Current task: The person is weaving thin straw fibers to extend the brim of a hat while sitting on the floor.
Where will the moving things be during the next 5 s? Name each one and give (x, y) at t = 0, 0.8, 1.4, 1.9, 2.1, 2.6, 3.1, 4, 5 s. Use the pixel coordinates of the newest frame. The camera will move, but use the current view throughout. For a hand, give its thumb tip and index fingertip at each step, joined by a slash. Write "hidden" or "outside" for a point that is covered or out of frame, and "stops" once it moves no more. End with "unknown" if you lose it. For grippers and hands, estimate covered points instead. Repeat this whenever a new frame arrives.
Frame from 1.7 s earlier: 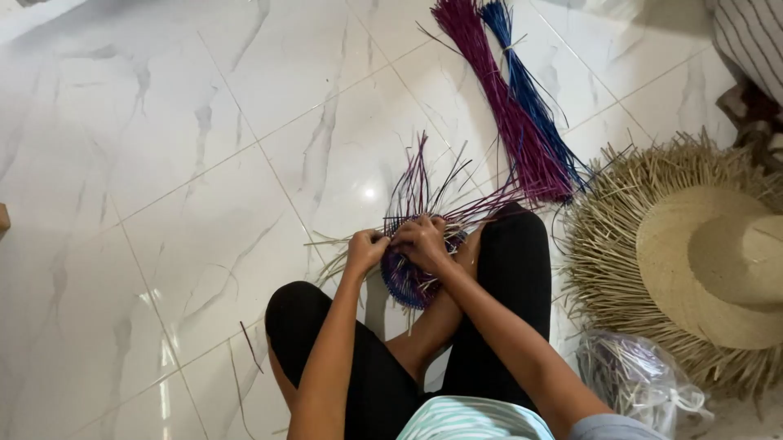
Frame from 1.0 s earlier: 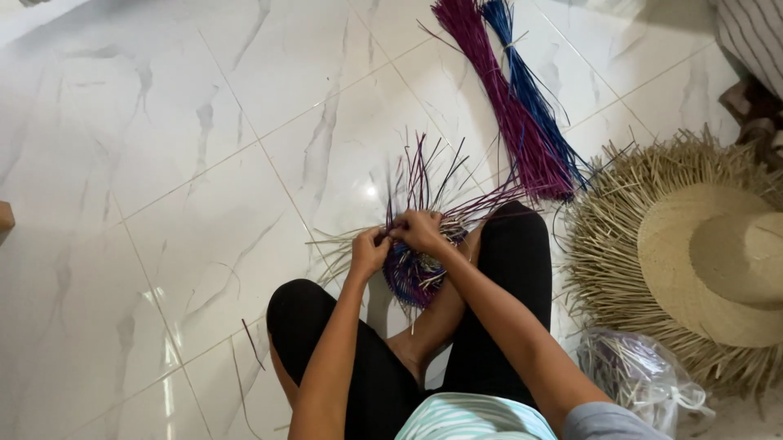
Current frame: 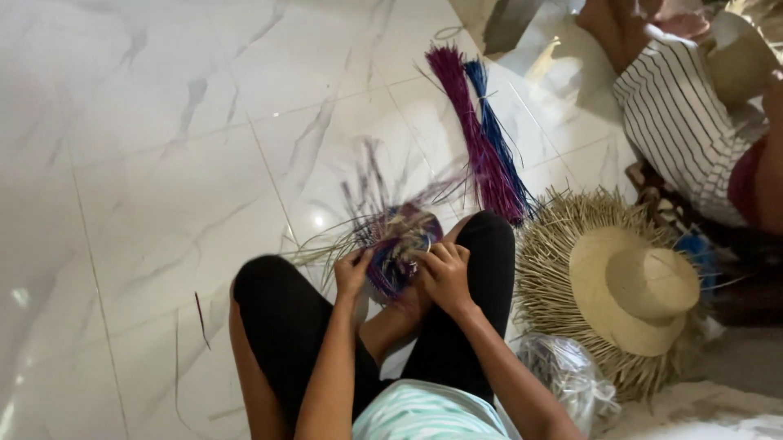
partly woven purple and blue straw hat: (399, 251) (409, 259) (404, 254) (405, 257) (396, 265) (406, 260) (406, 259) (414, 258) (416, 256)
left hand: (372, 249)/(366, 251) (385, 256)/(377, 252) (381, 259)/(379, 261) (377, 263)/(375, 260) (374, 261)/(371, 257) (373, 259)/(373, 255) (369, 256)/(369, 253) (371, 247)/(363, 244) (372, 250)/(375, 251)
right hand: (418, 263)/(413, 255) (376, 254)/(379, 251) (313, 292)/(316, 299) (315, 296)/(314, 303) (385, 244)/(371, 229) (366, 257)/(366, 253) (367, 259)/(367, 255) (362, 265)/(367, 261) (380, 244)/(385, 244)

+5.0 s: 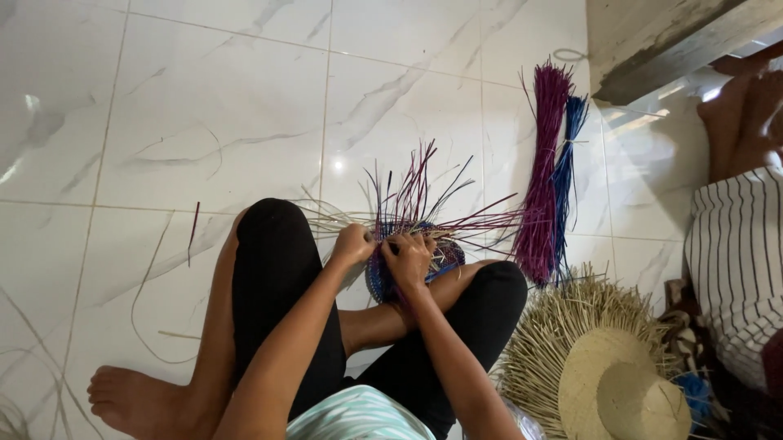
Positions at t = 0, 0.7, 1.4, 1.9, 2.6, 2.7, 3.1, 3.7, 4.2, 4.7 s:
right hand: (384, 241)/(389, 243) (451, 211)/(448, 208) (383, 236)/(388, 238) (390, 240)/(394, 239) (386, 244)/(387, 240) (392, 218)/(402, 223) (406, 221)/(427, 207) (384, 247)/(391, 242) (376, 237)/(388, 233) (387, 241)/(389, 246)

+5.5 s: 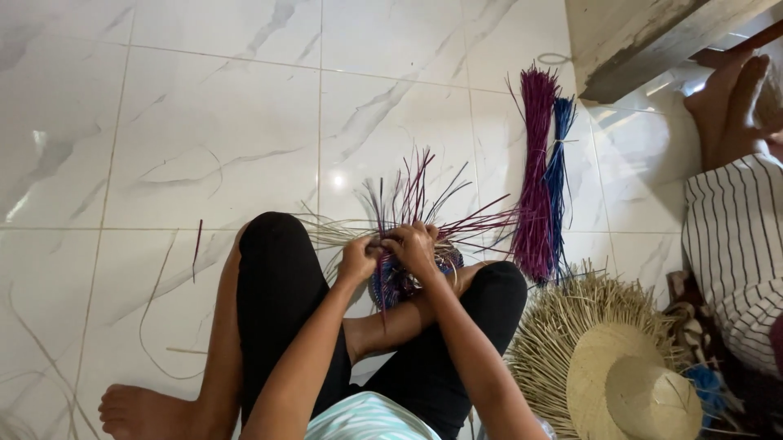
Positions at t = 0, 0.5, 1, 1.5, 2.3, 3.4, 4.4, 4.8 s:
right hand: (385, 242)/(390, 239) (388, 250)/(396, 247) (392, 244)/(395, 247) (391, 250)/(393, 242) (396, 277)/(394, 274) (373, 253)/(369, 253) (381, 268)/(386, 250) (385, 247)/(390, 247)

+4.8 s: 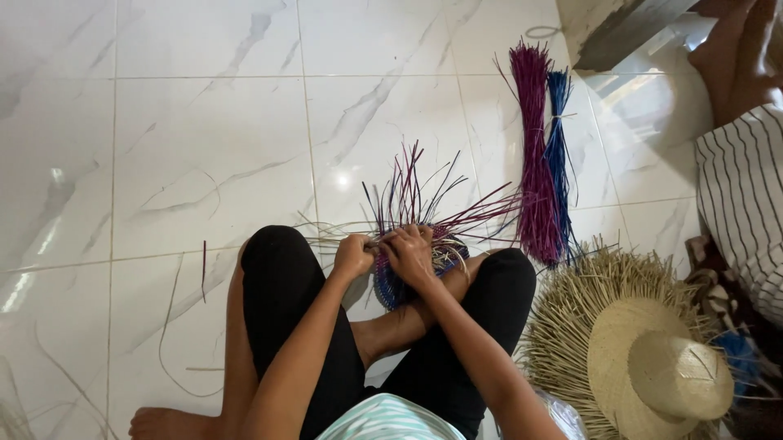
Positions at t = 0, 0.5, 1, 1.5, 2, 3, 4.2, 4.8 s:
right hand: (382, 245)/(387, 245) (382, 259)/(385, 255) (388, 251)/(390, 250) (393, 244)/(397, 243) (421, 213)/(418, 206) (392, 245)/(396, 244) (379, 243)/(391, 239) (391, 256)/(395, 251)

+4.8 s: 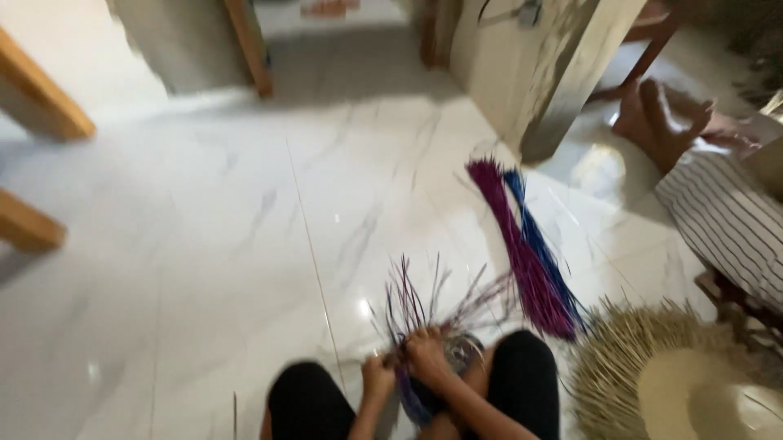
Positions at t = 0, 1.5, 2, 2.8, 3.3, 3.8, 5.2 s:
right hand: (402, 357)/(406, 352) (410, 368)/(407, 363) (399, 347)/(406, 349) (396, 353)/(401, 347) (397, 393)/(399, 388) (399, 354)/(399, 349) (394, 358)/(397, 351)

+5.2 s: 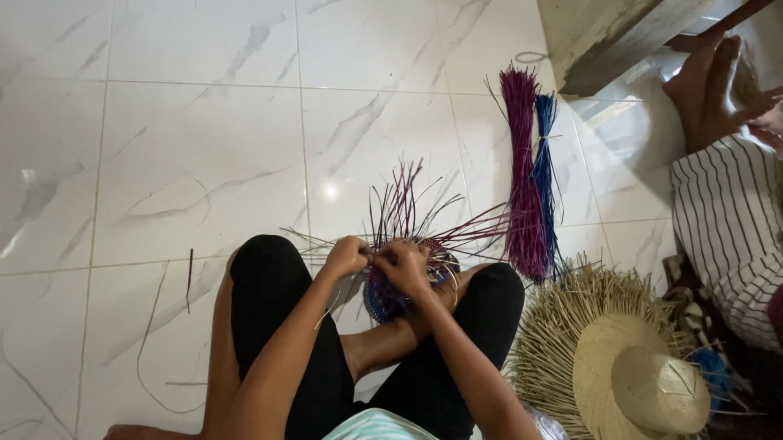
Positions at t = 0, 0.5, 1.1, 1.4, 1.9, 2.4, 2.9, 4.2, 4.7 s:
right hand: (376, 261)/(380, 255) (387, 258)/(380, 253) (377, 254)/(384, 254) (383, 243)/(388, 241) (373, 264)/(378, 266) (385, 256)/(392, 257) (463, 223)/(474, 204) (399, 252)/(406, 249) (392, 259)/(393, 230)

